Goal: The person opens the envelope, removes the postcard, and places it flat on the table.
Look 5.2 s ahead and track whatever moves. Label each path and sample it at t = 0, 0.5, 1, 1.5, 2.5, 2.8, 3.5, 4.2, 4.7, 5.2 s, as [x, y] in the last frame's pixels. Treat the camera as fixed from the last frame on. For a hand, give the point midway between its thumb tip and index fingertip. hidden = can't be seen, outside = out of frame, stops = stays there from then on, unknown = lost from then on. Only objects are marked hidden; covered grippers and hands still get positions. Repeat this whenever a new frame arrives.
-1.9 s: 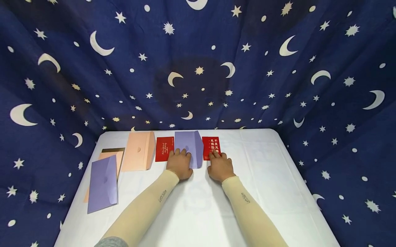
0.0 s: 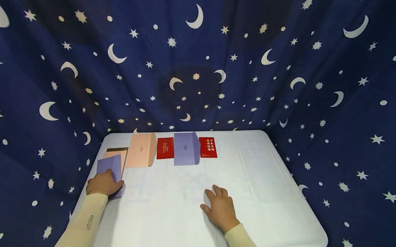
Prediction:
purple envelope: [110, 177] [108, 178] [128, 195] [162, 199] [173, 200] stops
left hand: [120, 179] [118, 178] [138, 191] [174, 196] [183, 200] stops
right hand: [210, 199] [210, 199] [209, 198] [209, 199] [209, 200] [196, 194] [180, 197] stops

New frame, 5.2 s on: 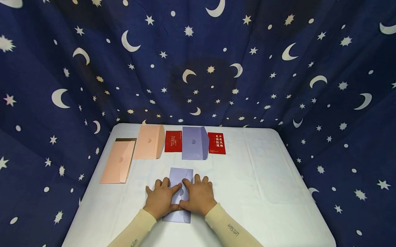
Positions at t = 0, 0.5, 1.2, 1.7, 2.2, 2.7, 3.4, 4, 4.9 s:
left hand: [188, 197] [188, 197] [188, 197] [189, 198] [189, 198] [190, 198] [199, 189] stops
right hand: [188, 192] [189, 192] [190, 191] [198, 189] [204, 191] [204, 193] [203, 192] [203, 192] [200, 191]

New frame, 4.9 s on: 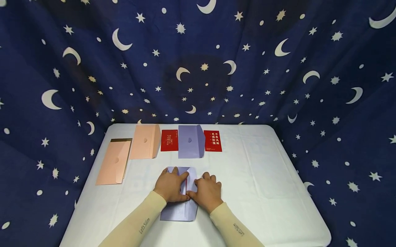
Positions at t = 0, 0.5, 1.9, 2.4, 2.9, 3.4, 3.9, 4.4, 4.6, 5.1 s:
red postcard with 100% lettering: [186, 185] [186, 184] [189, 194] [191, 193] [191, 191] [194, 191] [198, 192] [207, 192] [210, 192] [212, 192]
right hand: [197, 189] [196, 190] [201, 186] [202, 186] [202, 183] [206, 183] [212, 183] [222, 184] [225, 184] [229, 185]

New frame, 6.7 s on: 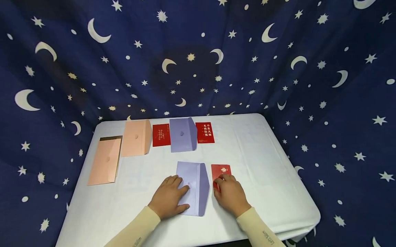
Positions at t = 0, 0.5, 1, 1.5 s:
purple envelope: [191, 188] [227, 180] [237, 143] [233, 131]
red postcard with 100% lettering: [222, 179] [254, 161] [261, 135] [257, 129]
left hand: [195, 198] [229, 188] [241, 150] [236, 138]
right hand: [222, 186] [253, 163] [263, 142] [259, 135]

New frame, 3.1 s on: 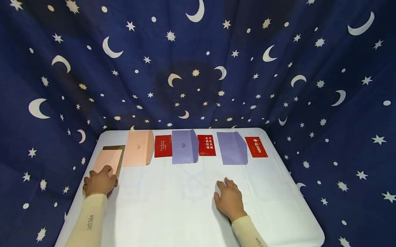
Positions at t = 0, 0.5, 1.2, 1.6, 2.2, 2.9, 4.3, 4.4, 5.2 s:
pink envelope: [105, 172] [102, 170] [101, 170] [102, 169] [104, 170] [149, 192] [166, 201] stops
left hand: [117, 173] [111, 172] [114, 171] [114, 170] [113, 170] [162, 192] [173, 200] stops

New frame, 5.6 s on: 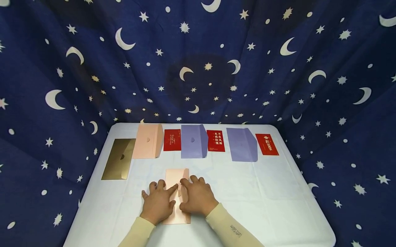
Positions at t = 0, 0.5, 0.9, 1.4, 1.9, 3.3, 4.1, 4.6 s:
left hand: [182, 194] [182, 195] [183, 195] [189, 194] [198, 194] [193, 189] stops
right hand: [188, 194] [202, 192] [202, 193] [201, 193] [201, 193] [197, 194] [199, 188] [205, 186]

